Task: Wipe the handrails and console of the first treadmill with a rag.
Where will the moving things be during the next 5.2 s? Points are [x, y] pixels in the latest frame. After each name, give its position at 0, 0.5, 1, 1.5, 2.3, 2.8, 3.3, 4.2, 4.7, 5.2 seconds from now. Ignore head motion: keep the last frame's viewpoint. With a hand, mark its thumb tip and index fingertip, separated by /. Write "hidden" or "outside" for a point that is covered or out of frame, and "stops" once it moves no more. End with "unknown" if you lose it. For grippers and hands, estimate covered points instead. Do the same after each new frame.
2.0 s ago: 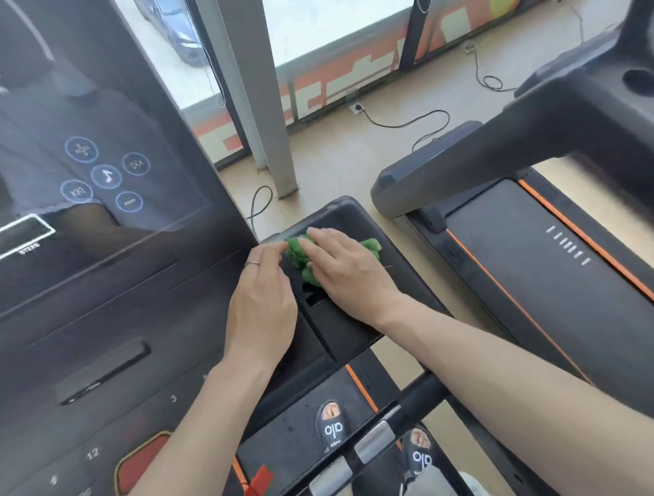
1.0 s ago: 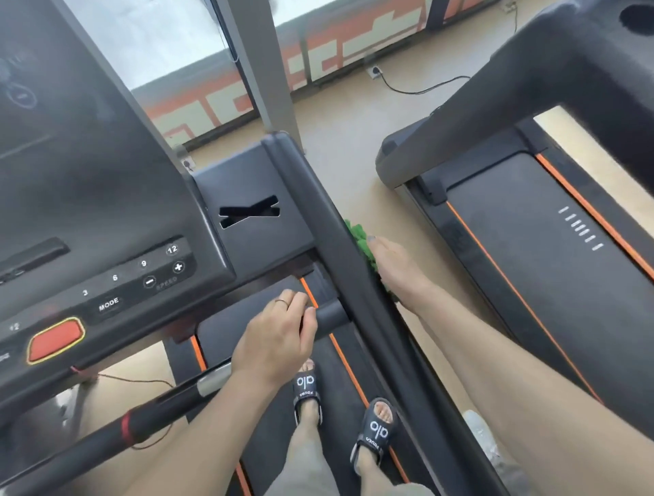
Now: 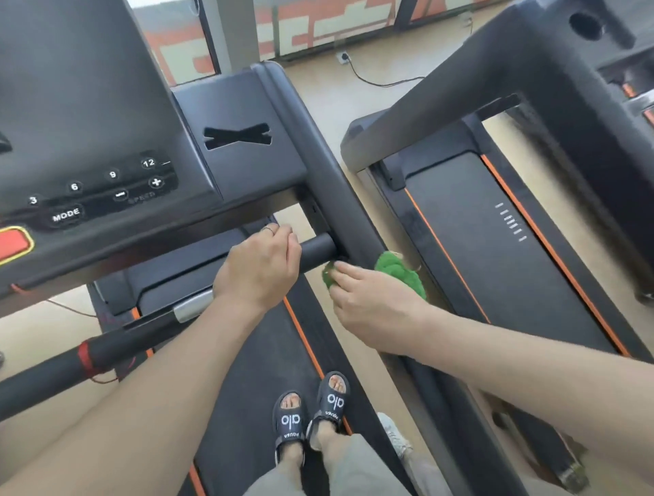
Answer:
green cleaning rag: [393, 275] [374, 275] [402, 310] [381, 318] [441, 365] [474, 431] [471, 392] outside [430, 396] [444, 372]
left hand: [287, 235]/[283, 249] [286, 235]/[282, 250] [282, 235]/[278, 249] [286, 239]/[279, 255] [414, 304]/[408, 314] [419, 303]/[412, 315] [413, 303]/[406, 309] [378, 348]/[410, 303] [347, 373]/[343, 329] [398, 355]/[373, 323]
right hand: [349, 302]/[342, 293] [359, 332]/[355, 324] [401, 356]/[412, 367] [396, 341]/[383, 319] [458, 352]/[432, 351] [473, 413]/[453, 430] [489, 437]/[466, 391] outside [446, 451]/[430, 416] [448, 398]/[442, 369]

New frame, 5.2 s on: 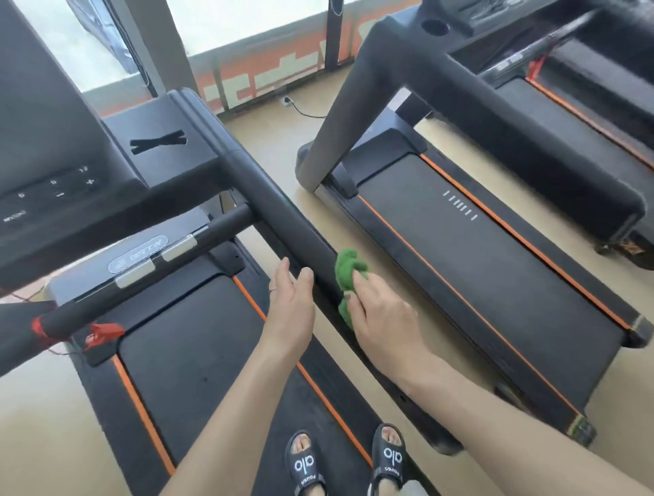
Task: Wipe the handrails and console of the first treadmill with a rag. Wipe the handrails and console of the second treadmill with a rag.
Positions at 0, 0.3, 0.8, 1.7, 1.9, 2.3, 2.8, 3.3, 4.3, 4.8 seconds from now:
green cleaning rag: [349, 280] [392, 324] [455, 423] outside [642, 242] [636, 260] [620, 187] [577, 178] [628, 204] [605, 208]
left hand: [302, 267]/[289, 257] [347, 274]/[311, 256] [389, 270]/[340, 255] [642, 243]/[640, 242] [630, 229]/[626, 225] [621, 216]/[633, 216] [591, 147]/[597, 117] [570, 140]/[560, 115] unknown
right hand: [352, 295]/[353, 283] [394, 297]/[385, 323] [445, 371]/[424, 388] outside [649, 238]/[649, 233] outside/[650, 230] outside/[645, 131] [585, 134]/[546, 147] [618, 174]/[603, 152] [589, 173]/[568, 162]

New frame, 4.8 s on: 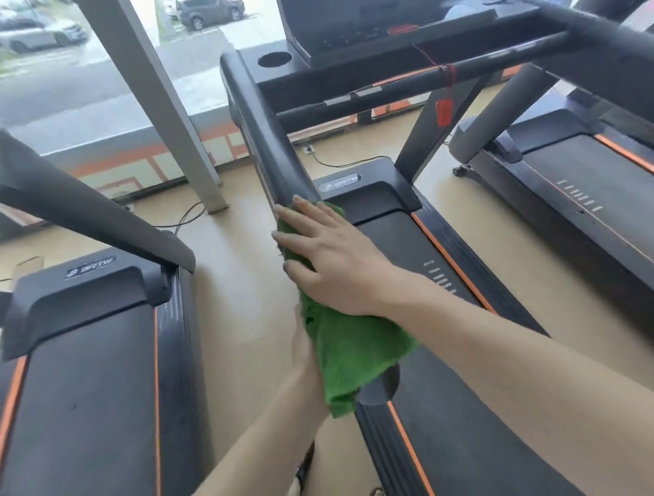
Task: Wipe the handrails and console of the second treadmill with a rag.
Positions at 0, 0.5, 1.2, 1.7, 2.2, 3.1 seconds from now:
green cleaning rag: [342, 322] [328, 292] [363, 327] [332, 281] [310, 244] [318, 239]
right hand: [287, 253]/[269, 230] [314, 224]/[301, 203] [373, 304]/[350, 321] [320, 232]/[317, 203] [268, 185]/[255, 155] [319, 205]/[301, 204]

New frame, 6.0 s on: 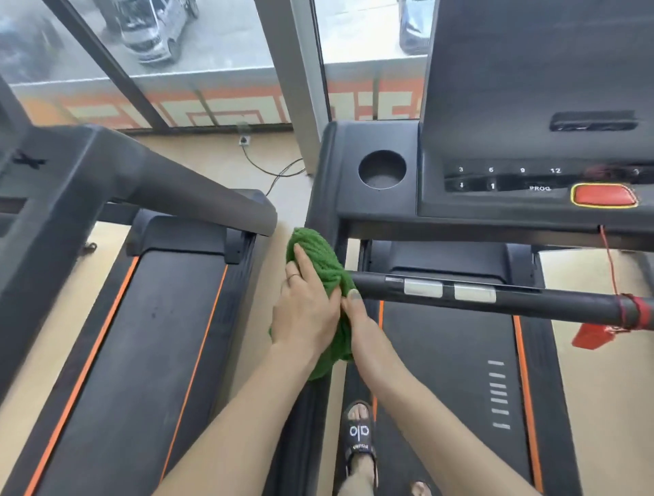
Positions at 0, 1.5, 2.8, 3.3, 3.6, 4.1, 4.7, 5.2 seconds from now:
green cleaning rag: [322, 297] [333, 252] [369, 274] [366, 309] [363, 272] [379, 147] [345, 129] [344, 146]
left hand: [336, 277]/[292, 242] [334, 243]/[297, 234] [397, 303]/[381, 278] [392, 249]/[374, 269] [392, 268]/[385, 279] [347, 86]/[349, 103] [360, 121]/[349, 115] [338, 146]/[320, 148]
right hand: [352, 294]/[329, 321] [393, 261]/[383, 259] [442, 257]/[432, 265] [444, 263]/[432, 260] [441, 266]/[431, 258] [435, 204]/[436, 224] [381, 93]/[375, 115] [388, 117]/[382, 133]

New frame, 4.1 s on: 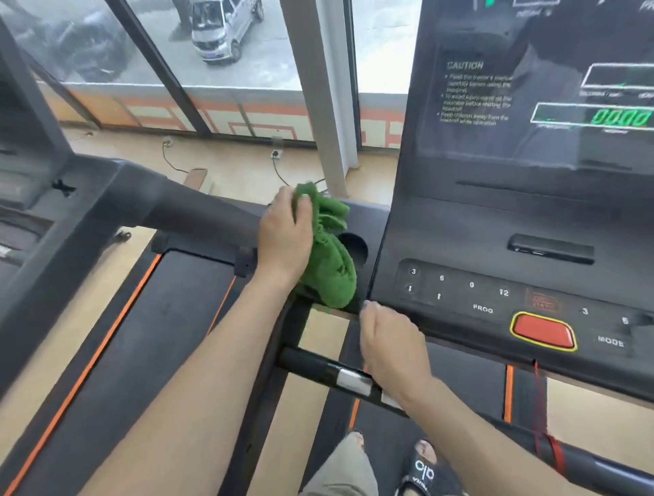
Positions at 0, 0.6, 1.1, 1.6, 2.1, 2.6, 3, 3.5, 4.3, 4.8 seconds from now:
green cleaning rag: [325, 251] [326, 201] [321, 219] [329, 218] [360, 226] [328, 241] [339, 230] [328, 245] [346, 188] [340, 256]
left hand: [300, 196]/[303, 208] [338, 198]/[334, 187] [312, 221]/[302, 215] [333, 248]/[337, 230] [344, 264]/[362, 250] [318, 191]/[321, 185] [313, 192]/[324, 189] [316, 193]/[320, 186] [307, 193]/[313, 187] [306, 192]/[312, 187]
right hand: [371, 311]/[370, 329] [349, 187]/[346, 201] [359, 203]/[354, 215] [352, 204]/[348, 201] [364, 241]/[360, 266] [326, 267]/[339, 246] [352, 247]/[355, 235] [334, 264]/[339, 273] [365, 195]/[361, 181] [339, 294]/[344, 272]

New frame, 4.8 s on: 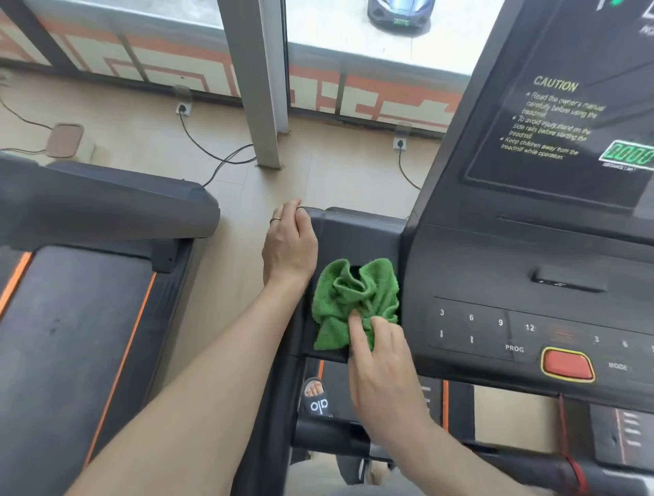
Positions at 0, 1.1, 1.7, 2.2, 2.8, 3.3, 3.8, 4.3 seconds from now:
green cleaning rag: [354, 300] [337, 299] [259, 328] [299, 345] [414, 453] [359, 435] [409, 448] [465, 460]
left hand: [293, 209]/[295, 198] [266, 218]/[282, 208] [228, 229]/[237, 210] [265, 278]/[271, 251] [420, 464]/[388, 411] [329, 472]/[333, 431] [398, 461]/[398, 428] [500, 488]/[487, 453]
right hand: [366, 355]/[360, 319] [356, 292]/[353, 305] [259, 356]/[266, 356] [300, 372]/[294, 360] outside/[444, 453] [489, 494]/[483, 460] [515, 489]/[491, 421] [563, 493]/[566, 420]

